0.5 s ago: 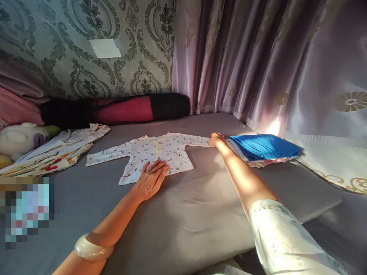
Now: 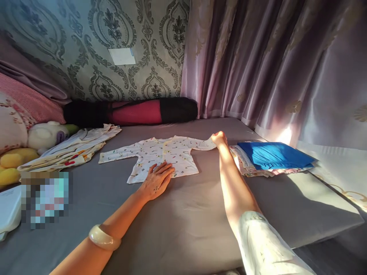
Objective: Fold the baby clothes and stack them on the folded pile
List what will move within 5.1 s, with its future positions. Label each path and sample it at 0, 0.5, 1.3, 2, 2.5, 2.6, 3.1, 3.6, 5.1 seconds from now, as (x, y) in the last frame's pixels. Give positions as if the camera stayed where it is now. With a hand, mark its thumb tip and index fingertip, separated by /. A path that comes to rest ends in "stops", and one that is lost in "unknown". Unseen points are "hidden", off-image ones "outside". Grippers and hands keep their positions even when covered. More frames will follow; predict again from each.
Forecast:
left hand: (170, 175)/(175, 171) (177, 149)/(180, 152) (192, 147)/(188, 139) (185, 142)/(182, 133) (156, 142)/(156, 140) (157, 141)/(157, 139) (162, 143)/(165, 142) (160, 144)/(163, 139) (157, 146)/(157, 144)
right hand: (214, 136)/(215, 136) (211, 127)/(209, 130) (211, 123)/(211, 126) (189, 120)/(193, 126) unknown

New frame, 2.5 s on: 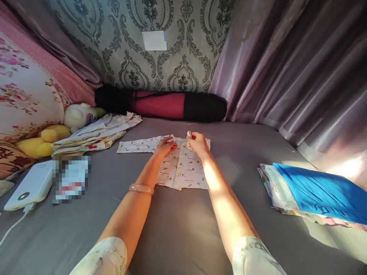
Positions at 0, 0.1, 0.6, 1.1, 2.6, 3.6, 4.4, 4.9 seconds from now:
left hand: (174, 141)/(174, 138) (175, 141)/(175, 137) (180, 144)/(183, 143) (178, 144)/(181, 139) (175, 146)/(174, 143) (169, 145)/(171, 142) (156, 141)/(157, 137) (132, 142)/(131, 140)

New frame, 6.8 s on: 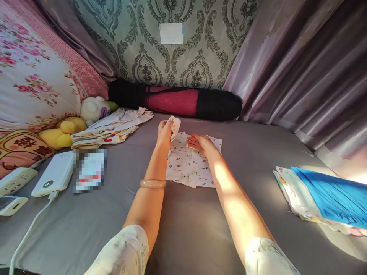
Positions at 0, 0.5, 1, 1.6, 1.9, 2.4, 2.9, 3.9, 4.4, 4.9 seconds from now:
left hand: (173, 120)/(171, 121) (189, 126)/(192, 131) (179, 145)/(183, 137) (182, 140)/(185, 133) (190, 144)/(192, 136) (190, 143)/(190, 135) (189, 142)/(184, 137) (185, 140)/(184, 136) (192, 147)/(194, 140) (186, 146)/(188, 138)
right hand: (193, 134)/(190, 134) (199, 134)/(195, 136) (202, 139)/(199, 140) (205, 142)/(204, 136) (193, 145)/(192, 137) (194, 144)/(194, 137) (194, 144)/(196, 138) (207, 141)/(207, 136) (202, 147)/(198, 140) (204, 146)/(201, 139)

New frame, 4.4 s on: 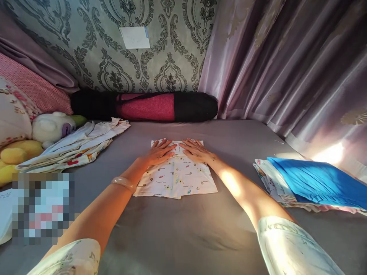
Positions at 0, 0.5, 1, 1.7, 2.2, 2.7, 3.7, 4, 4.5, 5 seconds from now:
white patterned baby shirt: (176, 167) (175, 168) (176, 169) (174, 167) (175, 170) (175, 172) (177, 160) (176, 155) (178, 150) (179, 151)
left hand: (173, 154)/(176, 146) (167, 153)/(169, 145) (172, 161)/(174, 151) (157, 183)/(160, 168) (154, 192)/(158, 178) (143, 199)/(147, 196) (146, 163)/(152, 160) (149, 151)/(153, 147) (154, 144)/(152, 139) (154, 143)/(151, 139)
right hand: (183, 152)/(179, 145) (185, 151)/(182, 144) (181, 159)/(175, 151) (185, 183)/(180, 170) (192, 192)/(184, 179) (211, 194)/(202, 192) (205, 163)/(198, 159) (203, 152)/(198, 147) (201, 144)/(201, 139) (206, 141)/(205, 138)

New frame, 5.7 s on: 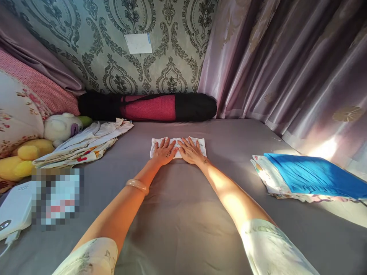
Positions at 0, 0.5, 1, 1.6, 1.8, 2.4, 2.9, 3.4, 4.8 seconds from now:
left hand: (177, 148)/(175, 141) (174, 147)/(171, 140) (170, 147)/(167, 141) (161, 149)/(159, 144) (159, 148)/(159, 142) (161, 150)/(161, 144) (156, 147)/(157, 140) (150, 146)/(152, 139) (143, 140)/(147, 138)
right hand: (180, 148)/(178, 141) (182, 146)/(184, 137) (184, 147)/(187, 139) (193, 147)/(196, 140) (191, 145)/(192, 138) (183, 148)/(182, 142) (171, 147)/(173, 140) (166, 145)/(168, 138) (149, 153)/(148, 143)

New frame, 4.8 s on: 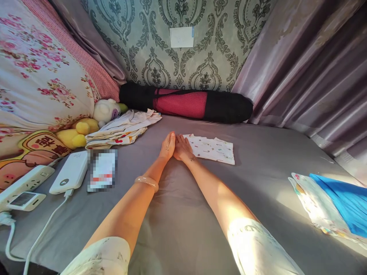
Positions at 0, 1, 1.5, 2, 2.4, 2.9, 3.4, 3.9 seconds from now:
left hand: (173, 134)/(175, 132) (187, 147)/(187, 141) (188, 147)/(188, 141) (188, 148)/(188, 142) (188, 148)/(187, 142) (195, 145)/(195, 139) (203, 148)/(203, 142) (196, 145)/(194, 138)
right hand: (174, 148)/(174, 138) (191, 145)/(189, 138) (201, 145)/(200, 138) (205, 143)/(205, 137) (215, 148)/(217, 142) (210, 146)/(210, 138) (206, 148)/(203, 141) (214, 147)/(217, 141)

